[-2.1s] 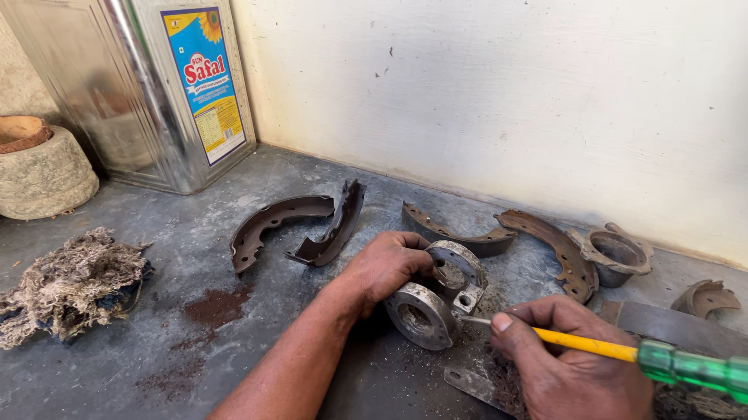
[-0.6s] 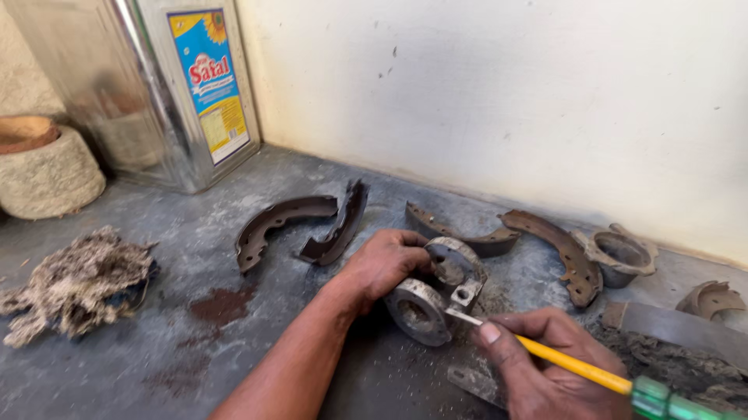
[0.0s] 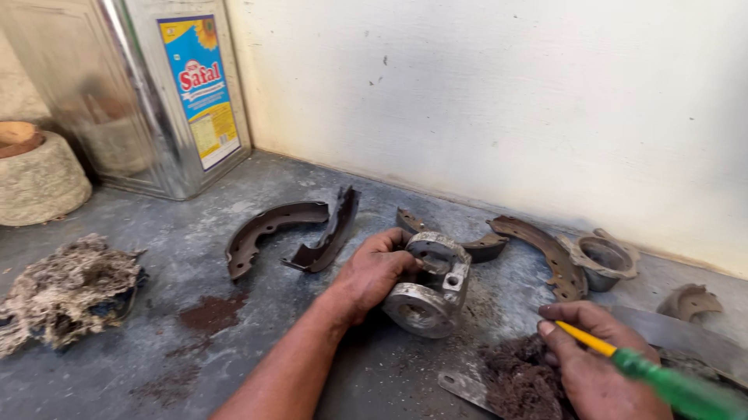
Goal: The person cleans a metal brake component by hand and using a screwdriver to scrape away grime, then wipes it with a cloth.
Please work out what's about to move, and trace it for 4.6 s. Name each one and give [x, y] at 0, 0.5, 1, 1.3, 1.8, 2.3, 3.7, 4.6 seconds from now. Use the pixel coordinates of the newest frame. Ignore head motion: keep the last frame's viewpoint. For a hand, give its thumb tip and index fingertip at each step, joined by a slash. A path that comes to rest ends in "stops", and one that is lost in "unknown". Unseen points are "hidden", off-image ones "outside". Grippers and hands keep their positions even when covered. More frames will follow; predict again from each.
round metal brake housing: [429, 286] [431, 272] [425, 270] [417, 273] [424, 270] [432, 269] stops
yellow and green screwdriver: [602, 346] [572, 357] [620, 379] stops
flat metal scraper blade: [470, 392] [470, 392] [470, 392] [460, 389] [502, 334] [631, 262] [485, 288] [487, 288]
dark brown rag: [522, 376] [522, 376] [522, 376] [522, 376] [545, 340] [565, 308] [575, 313] [575, 313]
left hand: [416, 265]/[423, 253] [412, 260]/[417, 238] [407, 257]/[407, 237] [406, 254]/[411, 235] [403, 250]/[412, 237] [415, 248]/[421, 242] [411, 251]/[416, 244] [409, 250]/[411, 241]
right hand: [540, 320]/[540, 317] [606, 342]/[592, 319] [479, 406]/[492, 372] [483, 405]/[495, 388] [531, 350]/[544, 341] [644, 171]/[627, 171] [477, 294]/[487, 293] [478, 291]/[488, 291]

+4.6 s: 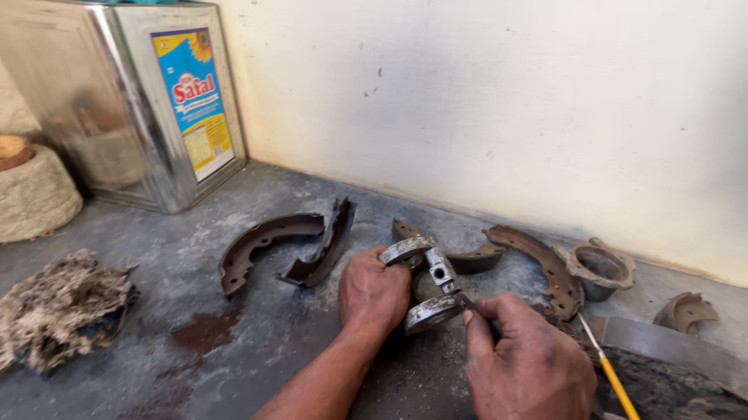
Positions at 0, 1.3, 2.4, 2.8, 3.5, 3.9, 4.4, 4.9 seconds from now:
round metal brake housing: [425, 285] [427, 283] [424, 284] [427, 285] [439, 290] [444, 298] stops
flat metal scraper blade: [482, 315] [483, 308] [480, 310] [487, 309] [495, 301] stops
left hand: [402, 265]/[403, 256] [404, 266]/[408, 257] [402, 268]/[408, 260] [404, 268]/[411, 262] [418, 283]/[422, 270] [429, 284]/[424, 279] [425, 296]/[443, 247] [432, 282]/[438, 248]
right hand: [472, 308]/[481, 307] [471, 305]/[478, 306] [471, 305]/[478, 304] [475, 305]/[484, 300] [493, 304]/[494, 293] [499, 309]/[502, 297] stops

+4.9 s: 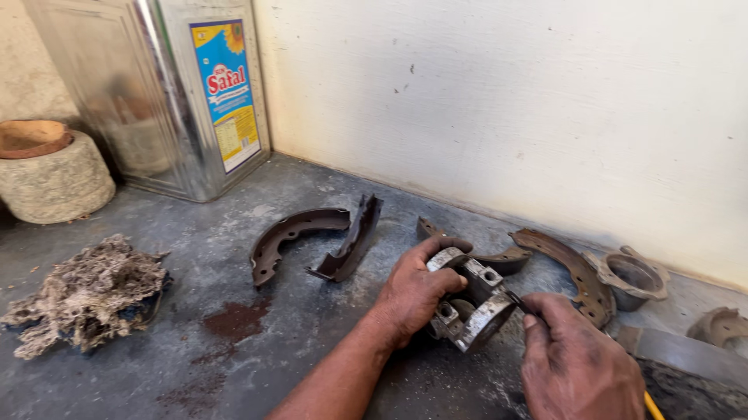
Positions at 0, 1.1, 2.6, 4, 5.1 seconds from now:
flat metal scraper blade: [522, 304] [525, 311] [520, 311] [512, 315] [518, 314]
left hand: [461, 283]/[467, 250] [464, 256]/[476, 252] stops
right hand: [525, 316]/[526, 305] [538, 327]/[531, 313] [534, 324]/[529, 308] [524, 324]/[516, 306] [530, 325]/[529, 308]

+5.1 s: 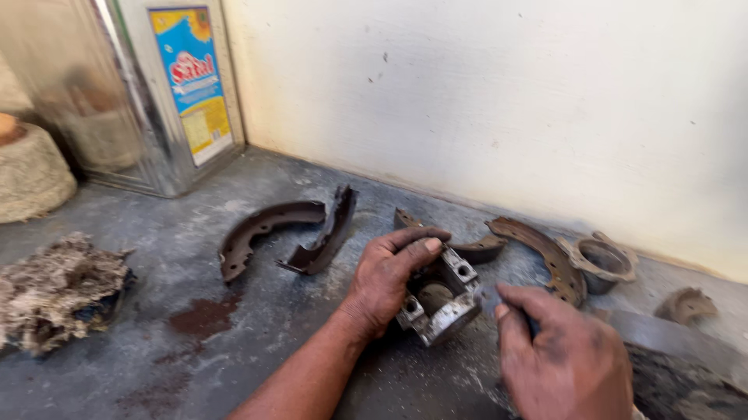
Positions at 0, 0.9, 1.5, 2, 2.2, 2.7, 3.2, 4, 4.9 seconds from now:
flat metal scraper blade: [493, 300] [492, 300] [498, 296] [488, 294] [490, 300] [492, 298] [485, 299] [476, 303] [491, 289]
right hand: [504, 310]/[504, 293] [501, 308]/[505, 291] [506, 307]/[507, 291] [504, 310]/[501, 295] [502, 310]/[503, 293] [502, 307]/[504, 291] [496, 304]/[502, 283] [492, 307]/[488, 296] [495, 297]/[503, 285]

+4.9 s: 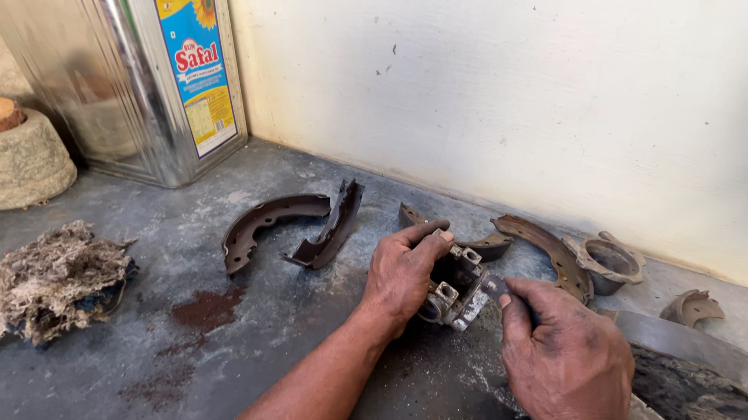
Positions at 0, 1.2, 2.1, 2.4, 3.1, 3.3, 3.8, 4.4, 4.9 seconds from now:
flat metal scraper blade: [499, 291] [498, 295] [495, 299] [497, 300] [482, 310] [483, 300] [476, 314] [473, 317] [487, 319]
right hand: [504, 299]/[511, 287] [497, 302]/[498, 299] [502, 312]/[504, 305] [500, 308]/[503, 299] [492, 317]/[497, 303] [484, 309]/[490, 306] [489, 330]/[493, 313] [483, 325]/[480, 317] [496, 316]/[487, 314]

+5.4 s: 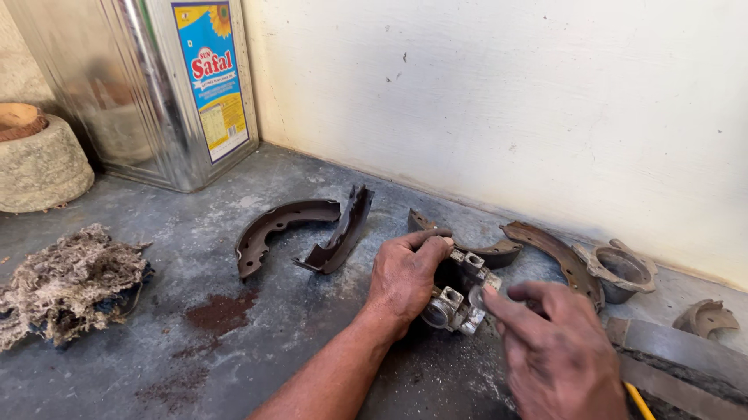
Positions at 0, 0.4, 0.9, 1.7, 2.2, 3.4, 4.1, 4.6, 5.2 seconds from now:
round metal brake housing: [460, 289] [458, 288] [463, 292] [474, 289] [483, 304] [456, 305] stops
flat metal scraper blade: [532, 317] [545, 320] [494, 310] [514, 298] [537, 323] [506, 371] [478, 361] stops
left hand: [447, 241]/[449, 237] [445, 242]/[446, 237] [454, 246]/[450, 232] [492, 284]/[480, 234] [508, 340]/[506, 279] [460, 274]/[472, 266] stops
right hand: [493, 324]/[482, 299] [539, 328]/[525, 305] [515, 319]/[504, 305] [524, 308]/[522, 290] [533, 334]/[539, 314] [494, 387]/[490, 367] [487, 378]/[480, 362] [491, 373]/[486, 359] [493, 377]/[488, 362]

